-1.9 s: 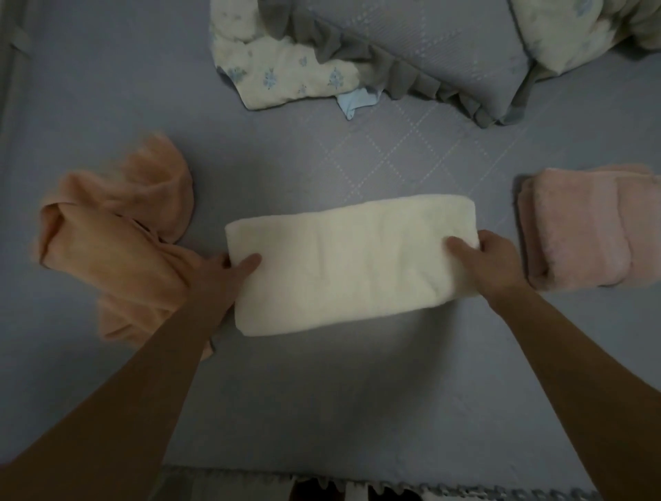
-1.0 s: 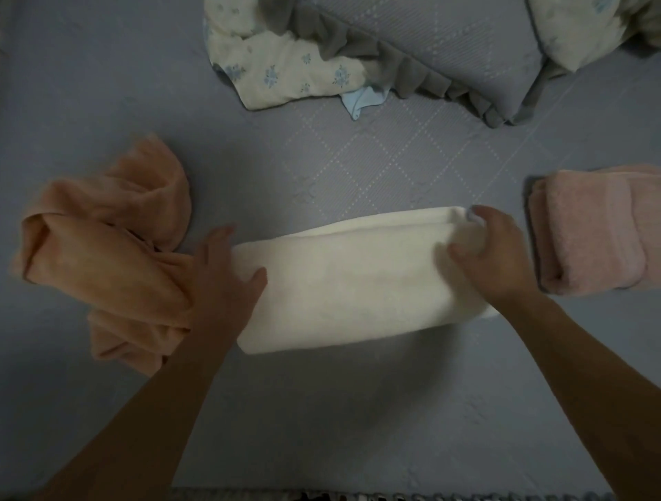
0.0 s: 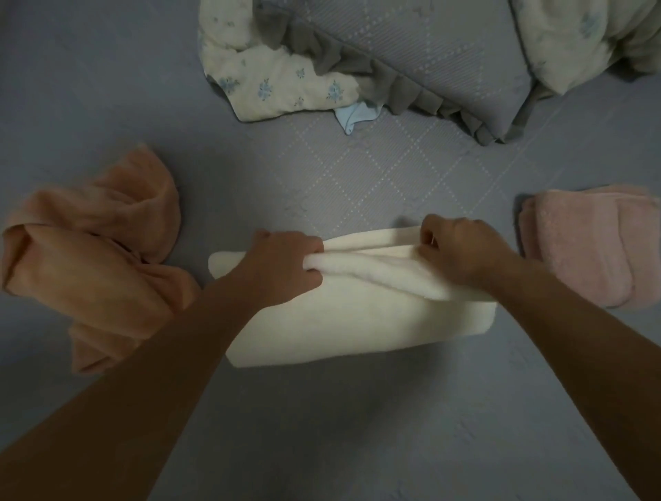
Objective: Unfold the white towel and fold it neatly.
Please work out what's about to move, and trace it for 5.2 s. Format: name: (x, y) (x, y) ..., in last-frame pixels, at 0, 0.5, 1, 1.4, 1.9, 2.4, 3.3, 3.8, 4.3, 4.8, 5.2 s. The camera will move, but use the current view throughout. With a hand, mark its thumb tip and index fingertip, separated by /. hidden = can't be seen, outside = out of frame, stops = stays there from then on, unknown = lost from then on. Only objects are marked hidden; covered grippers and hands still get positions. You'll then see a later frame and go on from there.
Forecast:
white towel: (351, 300) (357, 286) (358, 284) (358, 285) (364, 300) (354, 293) (353, 286) (382, 303) (399, 345) (442, 344) (433, 320)
left hand: (317, 269)/(314, 263) (297, 249)/(281, 229) (235, 242)/(223, 245) (245, 283)/(233, 284) (244, 289)/(245, 295) (226, 261)/(230, 264) (291, 322)/(279, 285) (308, 369)/(301, 344) (332, 446)/(328, 428) (352, 310)/(366, 314) (403, 328)/(359, 277)
right hand: (420, 239)/(428, 237) (441, 231)/(452, 215) (465, 221)/(471, 223) (458, 252)/(461, 254) (470, 255)/(468, 262) (464, 274)/(466, 279) (457, 257)/(488, 239) (467, 269)/(466, 274) (418, 432)/(416, 413) (492, 332)/(482, 333) (453, 305)/(462, 296)

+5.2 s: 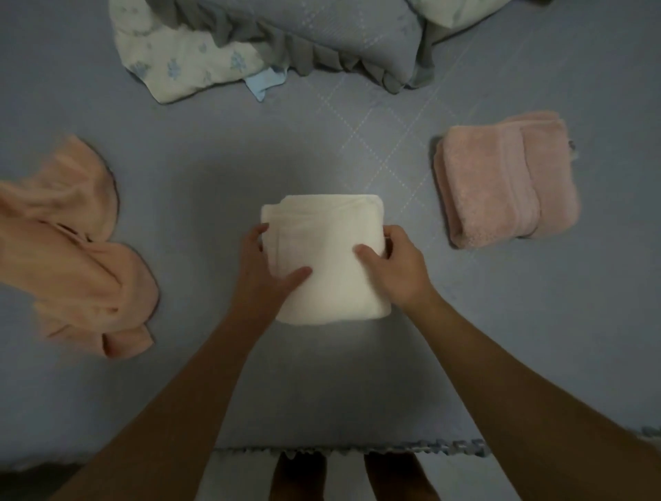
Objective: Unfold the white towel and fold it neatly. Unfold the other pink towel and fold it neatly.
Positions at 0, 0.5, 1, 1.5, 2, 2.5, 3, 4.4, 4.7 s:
white towel: (326, 258) (335, 247) (363, 247) (493, 170) (484, 167) stops
peach-pink striped towel: (72, 253) (72, 253) (72, 253) (72, 253) (72, 253) (72, 253) (100, 296) (137, 246) (163, 240)
left hand: (310, 271)/(269, 231) (285, 212)/(286, 215) (331, 239)/(321, 238) (466, 174)/(440, 186) (301, 279)/(311, 278) (16, 290)/outside (74, 370)/(96, 369) (41, 164)/(44, 158) (96, 184)/(101, 193)
right hand: (357, 247)/(370, 239) (375, 220)/(384, 228) (419, 231)/(410, 245) (537, 162)/(555, 171) (394, 298)/(389, 281) (110, 282)/(139, 265) (143, 339)/(164, 329) (208, 168)/(205, 168) (218, 154)/(237, 166)

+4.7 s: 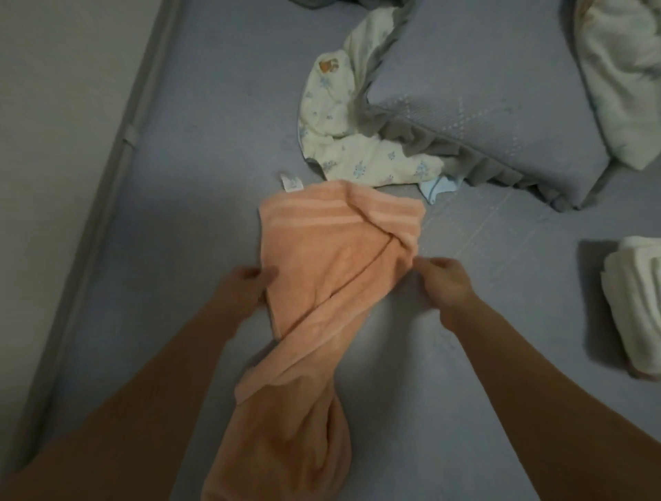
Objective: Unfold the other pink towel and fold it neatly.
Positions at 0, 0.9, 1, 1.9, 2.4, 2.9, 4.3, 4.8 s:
peach-pink striped towel: (315, 325) (334, 350) (339, 365) (350, 407) (348, 404) (331, 401) (352, 382) (360, 346)
left hand: (278, 268)/(272, 275) (330, 483)/(321, 483) outside outside outside outside (267, 247)/(267, 263) (277, 204)/(273, 218)
right hand: (409, 255)/(415, 265) (407, 407)/(386, 429) (397, 445)/(381, 465) outside outside outside (418, 271)/(419, 279) (446, 232)/(451, 233)

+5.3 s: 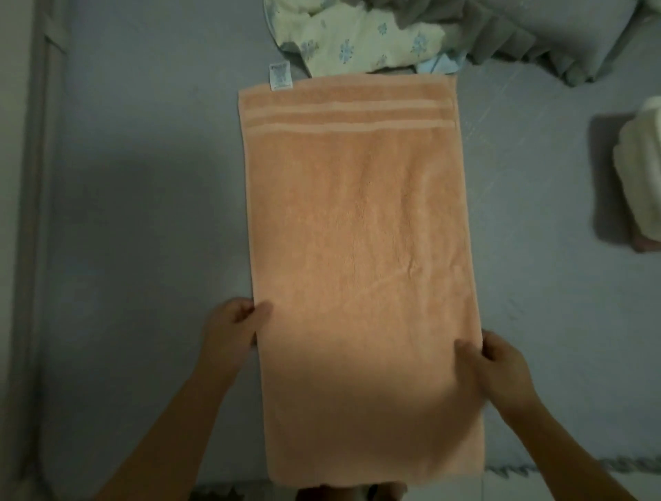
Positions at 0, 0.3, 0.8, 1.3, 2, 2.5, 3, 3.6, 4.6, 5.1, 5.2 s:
peach-pink striped towel: (364, 279) (367, 287) (376, 339) (401, 356) (365, 248) (361, 206) (359, 197) (362, 242) (368, 276) stops
left hand: (269, 304)/(264, 323) (287, 424)/(289, 436) outside outside (239, 194)/(238, 200) (244, 81)/(242, 87) (247, 85)/(225, 88) (264, 341)/(266, 352) (264, 256)/(259, 264) (320, 244)/(314, 208) (342, 274)/(339, 235)
right hand: (461, 342)/(462, 349) (469, 420)/(472, 426) outside (533, 483)/(518, 469) (478, 192)/(480, 213) (460, 75)/(457, 93) (453, 88)/(457, 93) (472, 323)/(464, 329) (467, 247)/(463, 245) (372, 253)/(374, 211) (343, 284)/(341, 241)

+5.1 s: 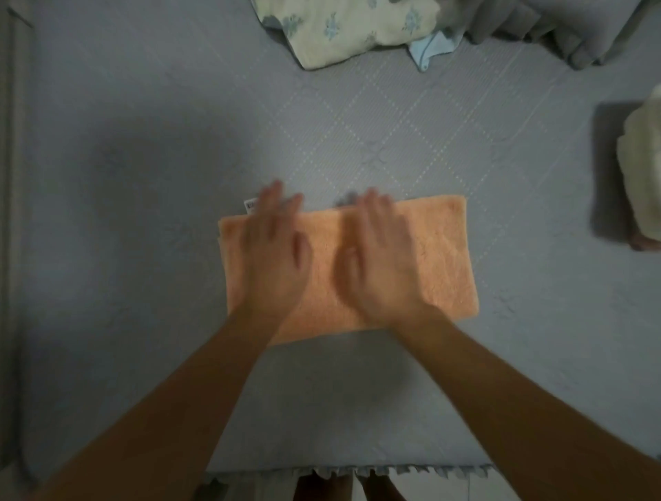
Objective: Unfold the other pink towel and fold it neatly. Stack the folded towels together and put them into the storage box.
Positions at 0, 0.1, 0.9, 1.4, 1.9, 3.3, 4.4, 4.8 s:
white towel: (643, 165) (643, 165) (643, 165) (643, 165) (643, 165) (643, 165) (651, 255) outside
peach-pink striped towel: (346, 269) (349, 269) (354, 290) (362, 360) (371, 339) (419, 316) outside outside
left hand: (301, 237)/(295, 199) (326, 268)/(322, 227) (289, 327)/(277, 330) (333, 449)/(335, 446) (284, 347)/(308, 353) (379, 306)/(379, 298) outside outside
right hand: (354, 248)/(357, 203) (325, 278)/(324, 233) (456, 191)/(454, 179) (421, 454)/(411, 440) (443, 317)/(436, 328) (489, 301)/(479, 314) outside outside

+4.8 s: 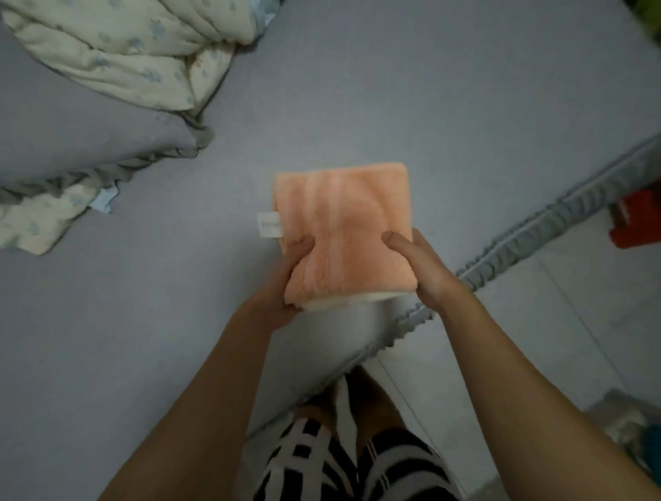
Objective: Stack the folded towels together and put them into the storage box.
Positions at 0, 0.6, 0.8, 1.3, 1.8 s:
white towel: (351, 301) outside outside outside outside
peach-pink striped towel: (346, 232) outside outside outside outside
left hand: (319, 242)/(333, 242) outside outside outside outside
right hand: (383, 235)/(384, 229) outside outside outside outside

